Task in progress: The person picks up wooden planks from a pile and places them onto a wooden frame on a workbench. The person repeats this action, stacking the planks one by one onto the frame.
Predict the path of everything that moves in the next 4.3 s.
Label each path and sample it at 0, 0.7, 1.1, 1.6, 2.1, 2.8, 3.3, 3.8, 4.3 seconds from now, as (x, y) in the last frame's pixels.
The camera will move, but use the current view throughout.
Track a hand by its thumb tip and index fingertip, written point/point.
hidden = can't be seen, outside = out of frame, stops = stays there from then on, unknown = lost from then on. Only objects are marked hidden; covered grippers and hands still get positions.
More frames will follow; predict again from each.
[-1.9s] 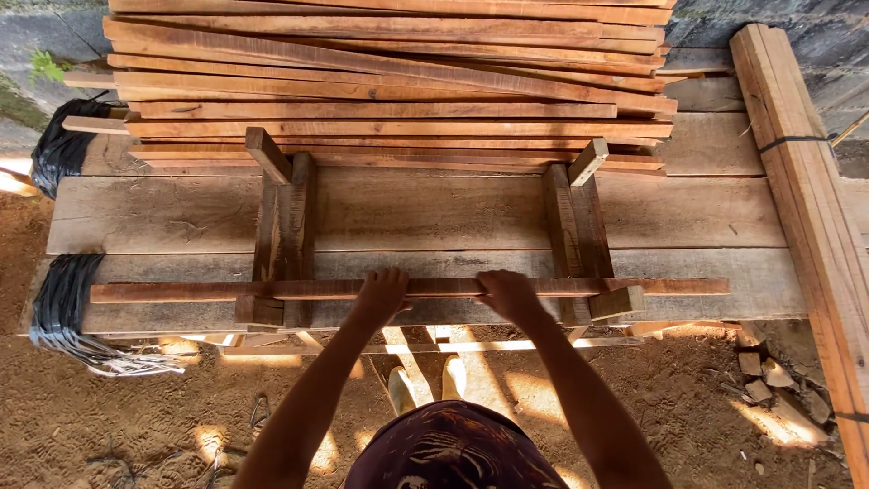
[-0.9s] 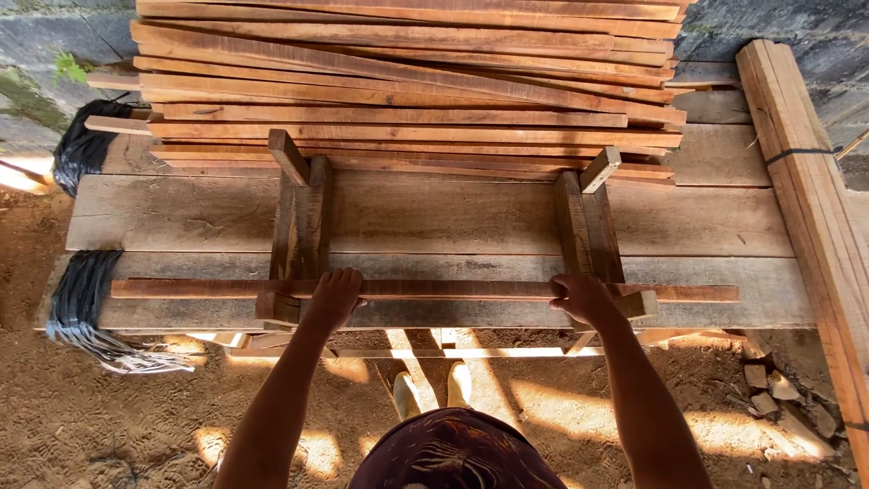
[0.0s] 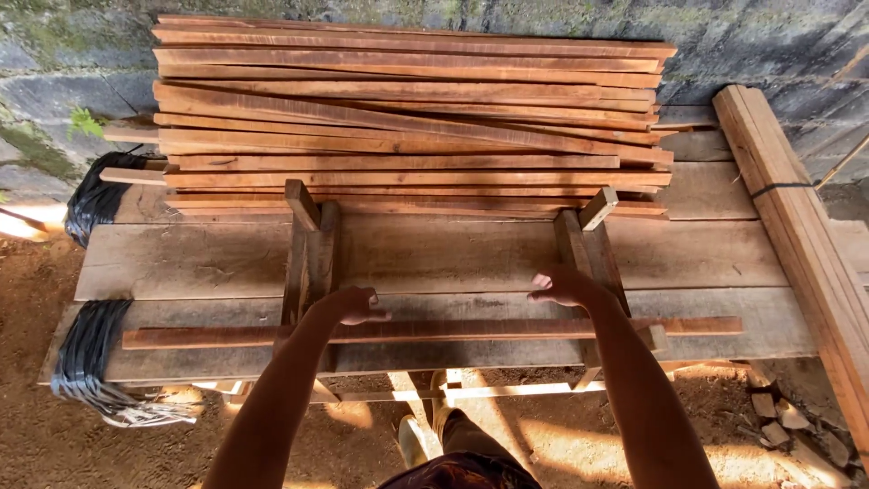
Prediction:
long orange-brown wooden plank: (413, 125) (413, 125) (403, 126) (405, 129) (423, 140) (409, 208) (436, 258) (433, 308) (435, 325)
left hand: (391, 318)/(374, 306) (371, 176)/(367, 143) (361, 159)/(363, 123) (363, 139)/(359, 134) (364, 163)/(364, 137) (362, 213)/(357, 209) (377, 264)/(367, 254) (386, 320)/(377, 297) (385, 340)/(380, 318)
right hand: (527, 303)/(534, 286) (507, 178)/(507, 157) (496, 156)/(496, 131) (499, 150)/(503, 140) (518, 161)/(525, 136) (528, 220)/(528, 203) (540, 270)/(545, 248) (539, 319)/(544, 295) (532, 334)/(535, 312)

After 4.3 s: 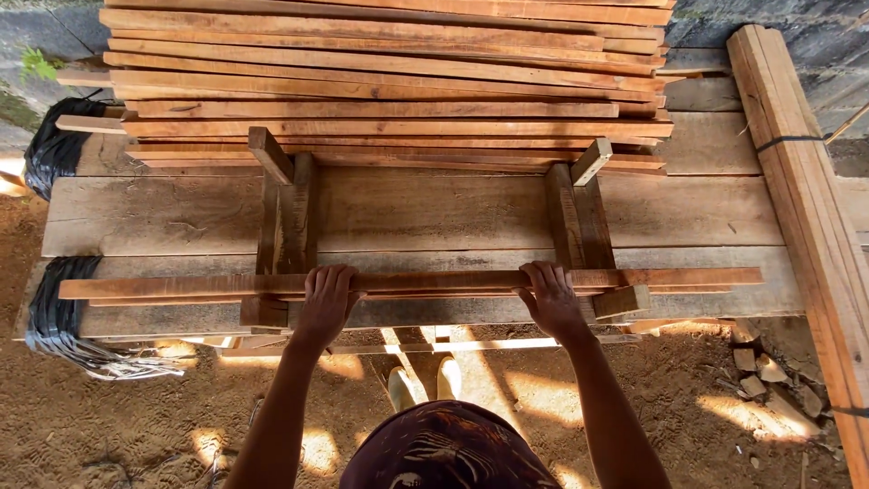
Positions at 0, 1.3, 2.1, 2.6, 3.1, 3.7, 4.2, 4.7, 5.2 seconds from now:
left hand: (361, 295)/(355, 273) (339, 278)/(327, 263) (316, 302)/(319, 280) (319, 290)/(314, 265) (302, 302)/(304, 281) (412, 296)/(415, 278) (300, 287)/(303, 283) (297, 295)/(304, 288) (343, 279)/(329, 286)
right hand: (519, 291)/(523, 268) (527, 283)/(533, 263) (553, 297)/(553, 274) (554, 291)/(553, 263) (566, 294)/(564, 273) (465, 299)/(468, 285) (576, 298)/(574, 281) (568, 303)/(570, 279) (532, 286)/(560, 282)

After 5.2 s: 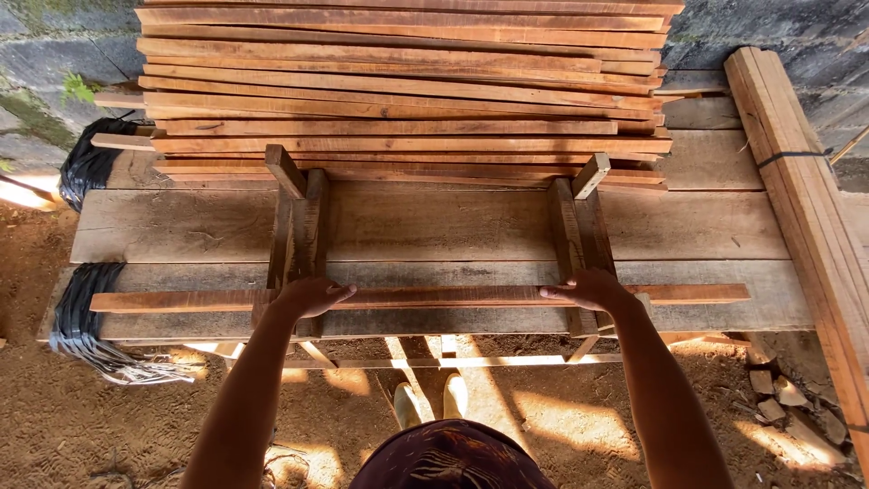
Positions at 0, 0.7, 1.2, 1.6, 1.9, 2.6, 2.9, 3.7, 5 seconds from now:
shorter golden-brown wooden plank: (369, 53) (369, 53) (369, 53) (369, 53) (369, 53) (369, 53) (369, 53) (374, 51) (384, 111)
left hand: (354, 289)/(341, 296) (389, 287)/(372, 294) (388, 283)/(372, 289) (382, 266)/(367, 276) (376, 262)/(364, 277) (365, 178)/(361, 181) (365, 137)/(361, 124) (340, 70)/(342, 45) (365, 122)/(361, 104)
right hand: (538, 296)/(566, 294) (519, 294)/(540, 300) (511, 291)/(528, 297) (510, 274)/(526, 275) (508, 265)/(524, 276) (517, 165)/(527, 168) (517, 125)/(520, 111) (494, 74)/(506, 46) (502, 131)/(514, 109)

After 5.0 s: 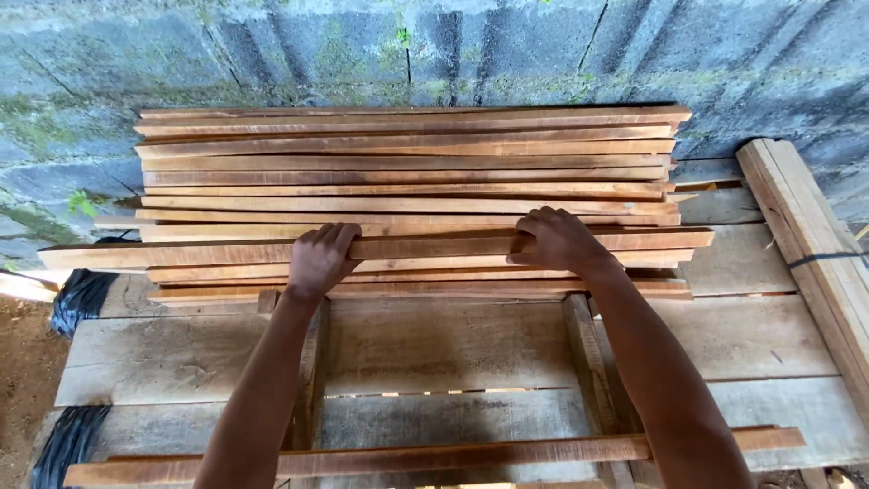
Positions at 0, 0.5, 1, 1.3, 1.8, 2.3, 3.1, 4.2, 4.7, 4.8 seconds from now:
shorter golden-brown wooden plank: (377, 249) (399, 312) (417, 375) (411, 399) (421, 420) (421, 450) (417, 421) (415, 445) (412, 426) (415, 433)
left hand: (358, 247)/(353, 233) (355, 324)/(345, 312) (385, 383)/(370, 361) (388, 408)/(370, 386) (381, 419)/(377, 422) (378, 455)/(370, 456) (347, 419)/(343, 416) (357, 451)/(338, 460) (348, 432)/(349, 422) (344, 439)/(348, 424)
right hand: (510, 261)/(521, 231) (532, 319)/(538, 295) (524, 376)/(542, 356) (518, 401)/(533, 384) (517, 418)/(523, 416) (522, 443)/(533, 448) (539, 413)/(540, 409) (530, 440)/(548, 448) (534, 422)/(538, 411) (539, 433)/(543, 417)

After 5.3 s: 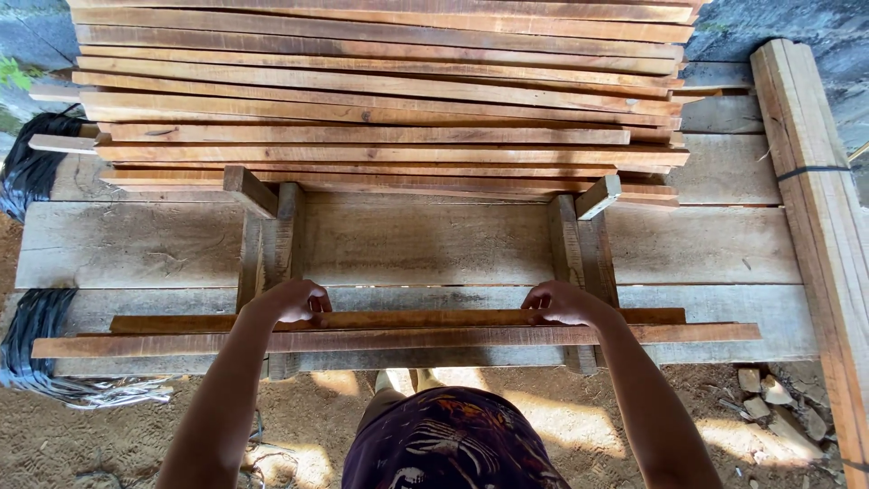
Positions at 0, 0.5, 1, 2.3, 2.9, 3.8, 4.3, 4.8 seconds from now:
long tan wooden plank: outside outside outside outside outside (397, 4) (390, 47) (393, 77)
left hand: (314, 322)/(330, 301) (325, 319)/(317, 316) (360, 318)/(350, 326) (353, 188)/(352, 186) (338, 88)/(331, 53) (326, 35)/(318, 9) (316, 60)/(313, 32) (317, 97)/(312, 64)
right hand: (533, 322)/(527, 312) (539, 320)/(540, 315) (505, 316)/(519, 325) (526, 195)/(533, 199) (520, 85)/(528, 51) (510, 29)/(528, 7) (511, 71)/(523, 48) (515, 99)/(529, 75)

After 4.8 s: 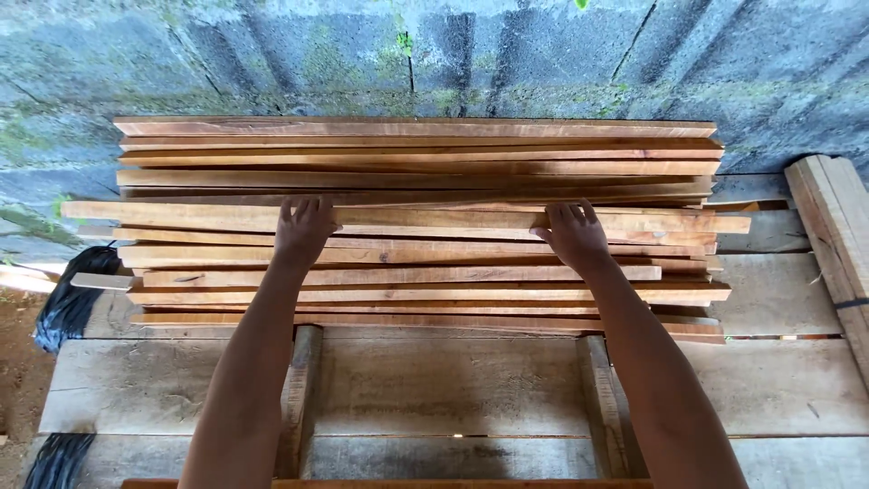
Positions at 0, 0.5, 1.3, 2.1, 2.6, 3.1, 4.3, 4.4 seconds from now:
long tan wooden plank: (406, 217) (398, 274) (387, 450) outside outside stops
left hand: (330, 232)/(325, 206) (318, 273)/(317, 257) (339, 438)/(309, 411) outside/(345, 475) outside outside/(339, 483) outside outside
right hand: (536, 232)/(550, 209) (576, 272)/(584, 264) (571, 455)/(589, 427) outside/(566, 486) outside outside outside outside

